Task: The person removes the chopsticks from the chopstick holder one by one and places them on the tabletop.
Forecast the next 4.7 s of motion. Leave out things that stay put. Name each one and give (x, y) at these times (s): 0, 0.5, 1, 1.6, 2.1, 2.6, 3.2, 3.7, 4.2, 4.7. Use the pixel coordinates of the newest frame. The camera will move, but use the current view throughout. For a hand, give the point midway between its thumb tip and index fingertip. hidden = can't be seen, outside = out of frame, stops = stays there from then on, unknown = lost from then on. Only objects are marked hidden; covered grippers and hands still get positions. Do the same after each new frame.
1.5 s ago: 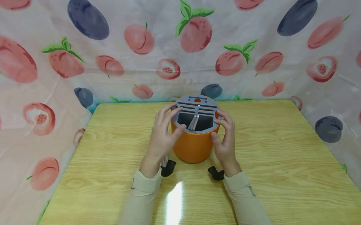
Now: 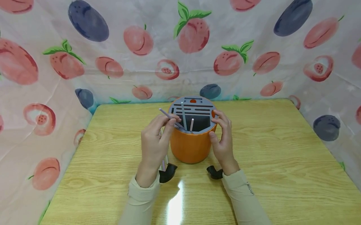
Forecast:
purple chopstick: (174, 121) (141, 120) (113, 122) (146, 132) (151, 132) (151, 131) (157, 153) stops
left hand: (178, 120) (140, 116) (113, 114) (145, 112) (155, 115) (153, 116) (159, 135) (160, 134) (165, 125) (169, 125)

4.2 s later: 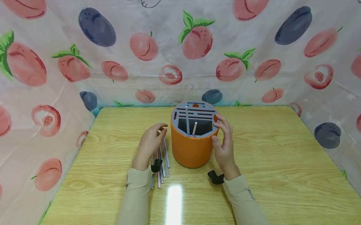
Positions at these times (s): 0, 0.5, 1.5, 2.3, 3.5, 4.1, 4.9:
light blue chopstick: (187, 121) (187, 121) (187, 121) (187, 121) (174, 123) (121, 117) (159, 124)
left hand: (168, 127) (172, 128) (174, 128) (172, 118) (180, 125) (125, 114) (165, 119)

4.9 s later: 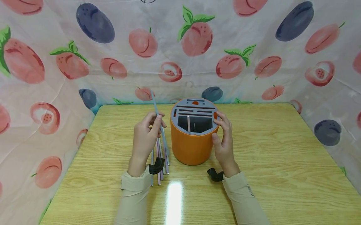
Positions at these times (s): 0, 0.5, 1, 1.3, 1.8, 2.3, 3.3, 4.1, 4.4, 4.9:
light blue chopstick: (159, 122) (159, 124) (161, 125) (164, 126) (164, 127) (163, 134) (165, 150) stops
left hand: (164, 117) (164, 118) (167, 119) (169, 120) (170, 120) (169, 120) (165, 127) (168, 127) (168, 115) (194, 129)

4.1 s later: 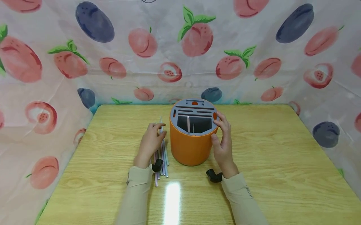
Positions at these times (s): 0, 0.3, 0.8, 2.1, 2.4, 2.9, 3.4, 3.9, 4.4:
pink chopstick: (188, 124) (188, 124) (188, 124) (133, 119) (112, 116) (135, 118) (138, 129) (146, 144) (148, 151)
left hand: (167, 127) (168, 116) (193, 129) (142, 116) (121, 112) (138, 111) (141, 120) (148, 131) unknown

